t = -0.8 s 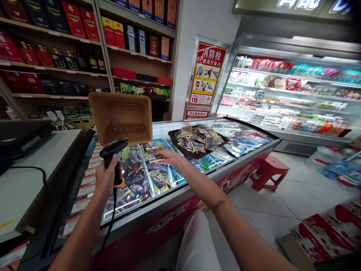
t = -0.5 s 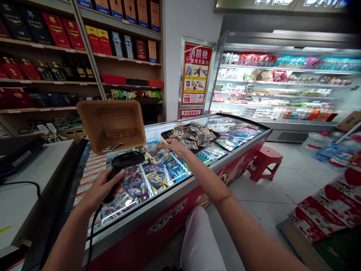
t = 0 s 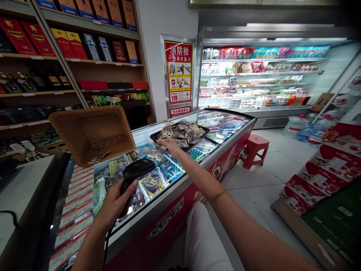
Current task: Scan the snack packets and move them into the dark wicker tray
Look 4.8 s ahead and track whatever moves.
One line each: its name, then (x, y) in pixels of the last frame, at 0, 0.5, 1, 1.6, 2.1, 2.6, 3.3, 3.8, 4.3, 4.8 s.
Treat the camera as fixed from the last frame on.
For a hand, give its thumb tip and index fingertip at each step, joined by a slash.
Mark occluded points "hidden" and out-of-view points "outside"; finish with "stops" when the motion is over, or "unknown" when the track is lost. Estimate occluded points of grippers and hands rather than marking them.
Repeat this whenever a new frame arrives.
black handheld barcode scanner: (132, 178) (134, 172) (123, 155) (69, 192) (73, 189) (72, 191) (96, 170) (140, 164) (155, 163) (144, 166)
clear and gold snack packet: (160, 151) (160, 144) (174, 127) hidden hidden hidden hidden hidden hidden hidden
clear and gold snack packet: (99, 158) (99, 158) (99, 158) (99, 158) (96, 162) (92, 164) (148, 149) (175, 138) (176, 141) (180, 128)
left hand: (138, 182)/(130, 193) (141, 174)/(135, 186) (131, 152)/(128, 163) (75, 183)/(78, 195) (80, 182)/(83, 193) (78, 183)/(80, 194) (106, 168)/(104, 176) (147, 169)/(140, 178) (163, 167)/(154, 175) (151, 170)/(144, 180)
right hand: (155, 141)/(159, 144) (159, 139)/(161, 140) (178, 124)/(182, 120) (103, 156)/(109, 155) (100, 161)/(106, 160) (92, 163)/(95, 160) (151, 153)/(152, 149) (175, 130)/(176, 131) (176, 133)/(178, 135) (183, 125)/(186, 122)

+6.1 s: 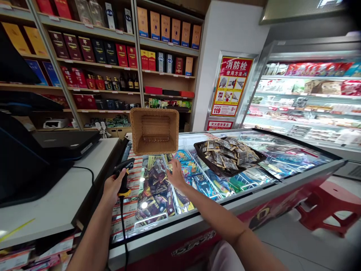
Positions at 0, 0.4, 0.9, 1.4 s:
black handheld barcode scanner: (123, 173) (125, 173) (129, 180) (129, 180)
left hand: (127, 169)/(125, 176) (128, 171)/(125, 178) outside unknown
right hand: (168, 170)/(167, 164) (167, 174)/(166, 168) (170, 178)/(168, 172) (169, 178)/(168, 172)

